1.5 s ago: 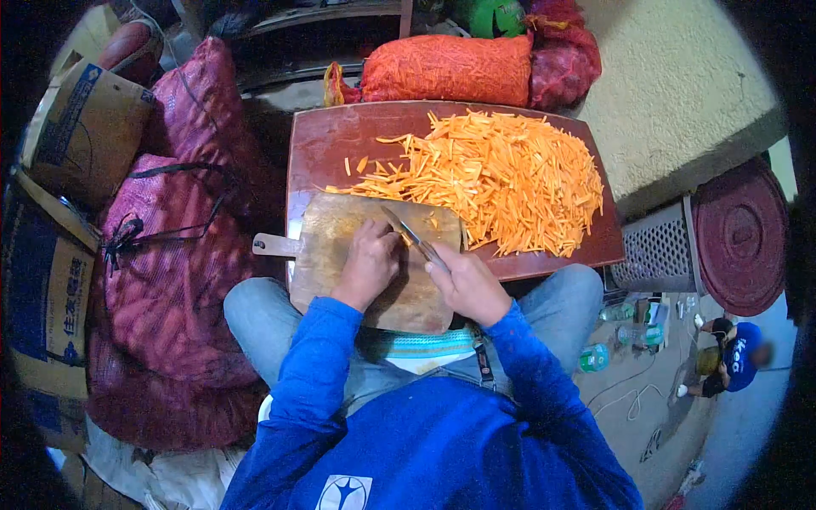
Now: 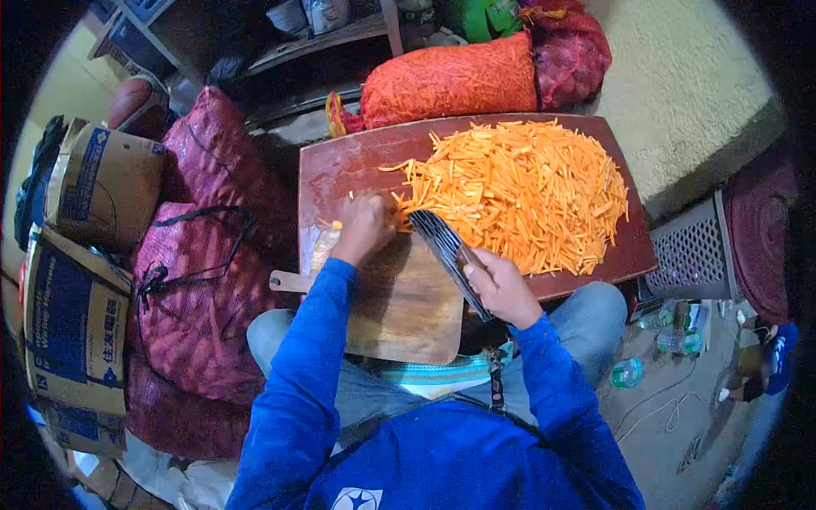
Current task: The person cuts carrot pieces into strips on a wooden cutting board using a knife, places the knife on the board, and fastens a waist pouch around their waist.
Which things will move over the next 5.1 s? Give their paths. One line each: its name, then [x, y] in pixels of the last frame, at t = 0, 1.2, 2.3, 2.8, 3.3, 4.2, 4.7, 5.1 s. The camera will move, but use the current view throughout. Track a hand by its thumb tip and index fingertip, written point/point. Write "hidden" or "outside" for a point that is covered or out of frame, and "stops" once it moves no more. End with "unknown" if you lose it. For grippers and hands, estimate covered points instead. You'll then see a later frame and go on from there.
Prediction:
cleaver knife with wooden handle: [446, 250] [434, 271] [421, 304] [414, 296] [414, 280] [444, 269] stops
left hand: [392, 217]/[387, 204] [390, 278]/[390, 275] [394, 290]/[398, 280] [396, 293]/[397, 282] [389, 290]/[389, 284] [382, 224]/[373, 208] [387, 201]/[391, 188] [372, 197]/[374, 183]
right hand: [468, 266]/[461, 257] [459, 292]/[456, 278] [439, 340]/[440, 319] [424, 319]/[425, 304] [427, 307]/[427, 294] [473, 290]/[462, 278] stops

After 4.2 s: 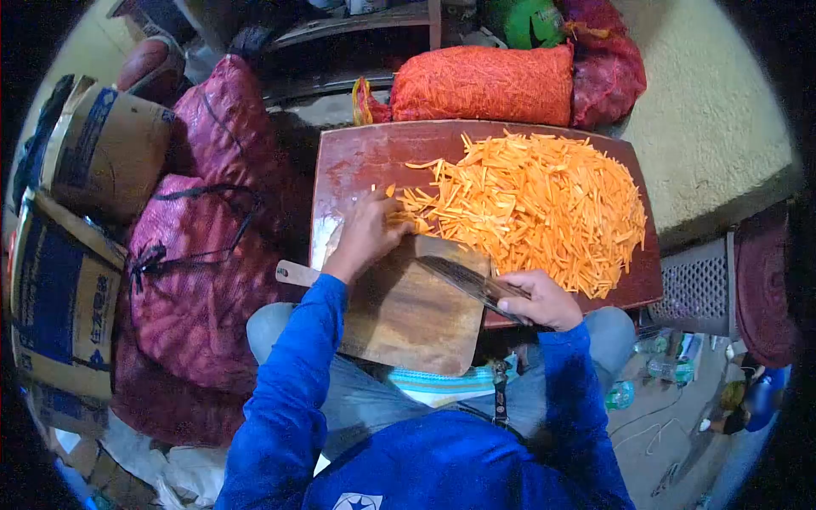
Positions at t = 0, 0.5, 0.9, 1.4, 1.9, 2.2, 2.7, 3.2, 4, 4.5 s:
cleaver knife with wooden handle: [469, 280] [468, 275] [469, 275] [469, 277] [474, 282] [470, 281] [452, 298] [447, 293] [493, 252] [463, 231]
left hand: [407, 225]/[398, 206] [412, 200]/[418, 187] [398, 194]/[402, 180] [404, 200]/[405, 197] [428, 298]/[439, 289] [421, 290]/[432, 280] [424, 288]/[433, 275] [422, 293]/[427, 273] [396, 283]/[401, 270] [376, 232]/[373, 223]
right hand: [498, 307]/[485, 291] [499, 302]/[484, 289] [499, 303]/[485, 290] [496, 301]/[483, 290] [494, 301]/[482, 295] [487, 311]/[475, 297] [466, 329]/[463, 313] [452, 315]/[451, 299] [495, 279]/[497, 258] [482, 261]/[479, 243]

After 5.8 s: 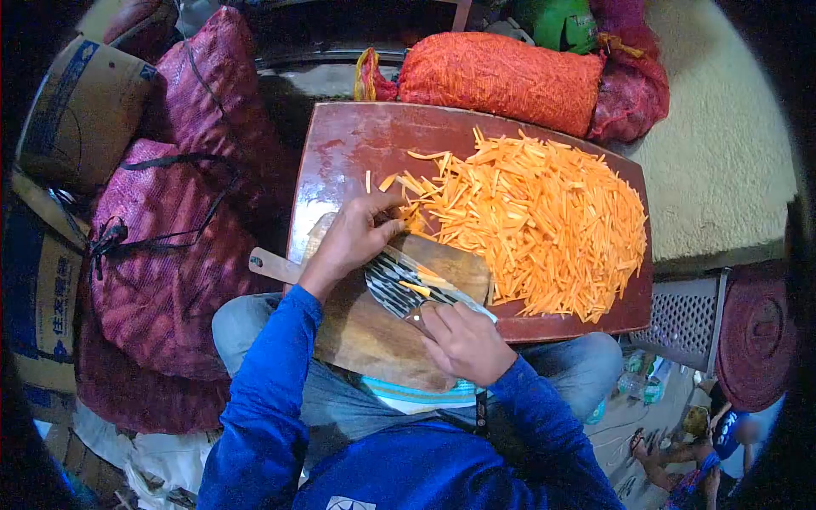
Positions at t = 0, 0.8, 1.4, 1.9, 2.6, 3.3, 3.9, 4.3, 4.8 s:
cleaver knife with wooden handle: [414, 288] [426, 300] [437, 261] [418, 257] [452, 267] [447, 321] [449, 307] [431, 296] [422, 296]
small carrot piece: hidden hidden hidden hidden hidden [387, 185] [395, 241] [400, 282] [414, 284]
left hand: [399, 224]/[398, 200] [444, 271]/[444, 219] [367, 197]/[353, 170] [345, 226]/[344, 217] [369, 215]/[378, 196] [379, 215]/[381, 209] [397, 281]/[407, 264] [383, 277]/[390, 271] [388, 280]/[395, 273]
right hand: [429, 343]/[426, 313] [426, 342]/[419, 314] [463, 306]/[465, 277] [450, 291]/[447, 257] [478, 308]/[481, 278] [462, 363]/[463, 336] [461, 348]/[460, 328] [443, 334]/[442, 310] [435, 335]/[436, 308]

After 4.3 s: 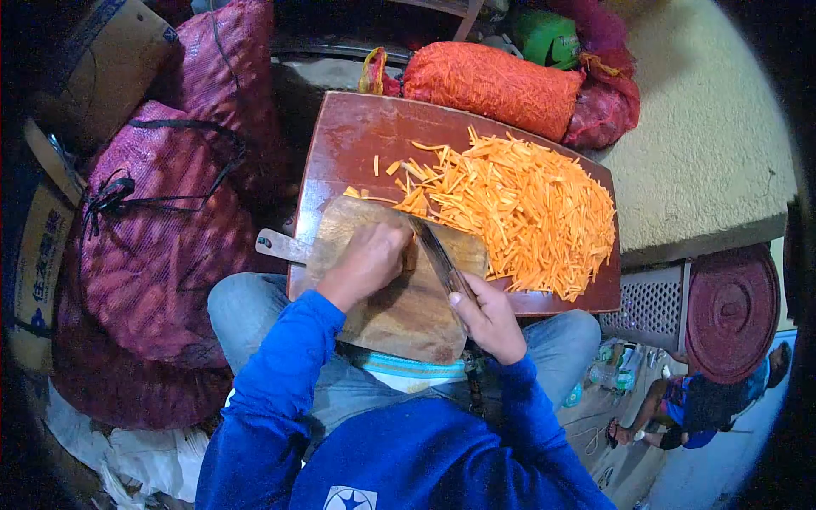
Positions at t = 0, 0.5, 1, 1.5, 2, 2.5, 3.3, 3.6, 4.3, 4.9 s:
cleaver knife with wooden handle: [441, 263] [437, 261] [433, 254] [436, 244] [432, 244] [431, 246] [421, 255] [512, 219] [431, 263] [443, 283]
left hand: [394, 247]/[401, 242] [398, 251]/[404, 245] [402, 246]/[403, 244] [396, 244]/[404, 238] [399, 244]/[402, 239] [395, 244]/[397, 243] [372, 217]/[371, 217] [378, 220]/[374, 217] [372, 214]/[374, 205] [374, 212]/[372, 207]
right hand: [453, 297]/[449, 277] [449, 295]/[447, 272] [446, 288]/[448, 275] [449, 265]/[451, 264] [444, 276]/[448, 267] [443, 278]/[446, 269] [444, 291]/[442, 278] [514, 255]/[516, 245] [447, 320]/[454, 286] [566, 328]/[591, 308]

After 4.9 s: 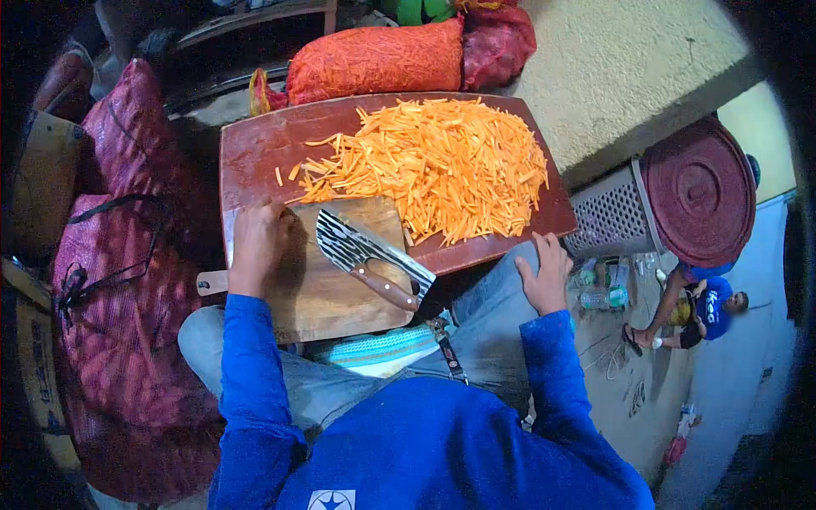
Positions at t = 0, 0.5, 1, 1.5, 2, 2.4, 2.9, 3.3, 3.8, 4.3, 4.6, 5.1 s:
left hand: [283, 218]/[280, 215] [278, 223]/[273, 217] [266, 217]/[262, 211] [286, 204]/[278, 200] [340, 193]/[328, 182] [343, 165]/[339, 168] [330, 182]/[325, 174] [329, 186]/[330, 173] [321, 181]/[320, 169] [293, 223]/[292, 204] [259, 358]/[253, 341] [278, 371]/[267, 359]
right hand: [518, 263]/[536, 235] [526, 243]/[528, 242] [523, 247]/[527, 242] [515, 262]/[523, 242] [520, 257]/[531, 232] [523, 259]/[534, 234] [523, 256]/[532, 234] [524, 282]/[543, 260] [518, 364]/[526, 332] [509, 384]/[508, 375] [512, 384]/[510, 377] [523, 385]/[516, 379]

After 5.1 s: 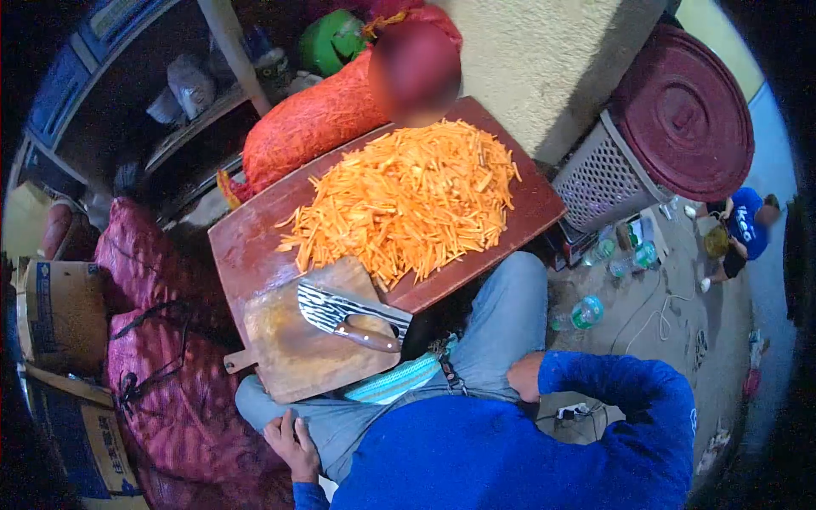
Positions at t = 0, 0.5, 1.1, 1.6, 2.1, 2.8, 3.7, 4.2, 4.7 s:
small carrot piece: hidden hidden hidden hidden hidden [302, 258] [299, 328] [309, 335] [327, 343]
left hand: [300, 422]/[290, 414] [300, 421]/[290, 413] [301, 420]/[290, 412] [300, 420]/[289, 413] [301, 419]/[290, 412] [304, 257]/[297, 257] [299, 340]/[289, 320] [315, 343]/[308, 320] [325, 345]/[321, 324]
right hand: [534, 394]/[529, 388] [528, 395]/[527, 388] [529, 396]/[527, 388] [532, 395]/[530, 388] [531, 396]/[529, 387] [525, 393]/[524, 386] [470, 373]/[469, 368] [505, 249]/[514, 206] [504, 272]/[495, 261]

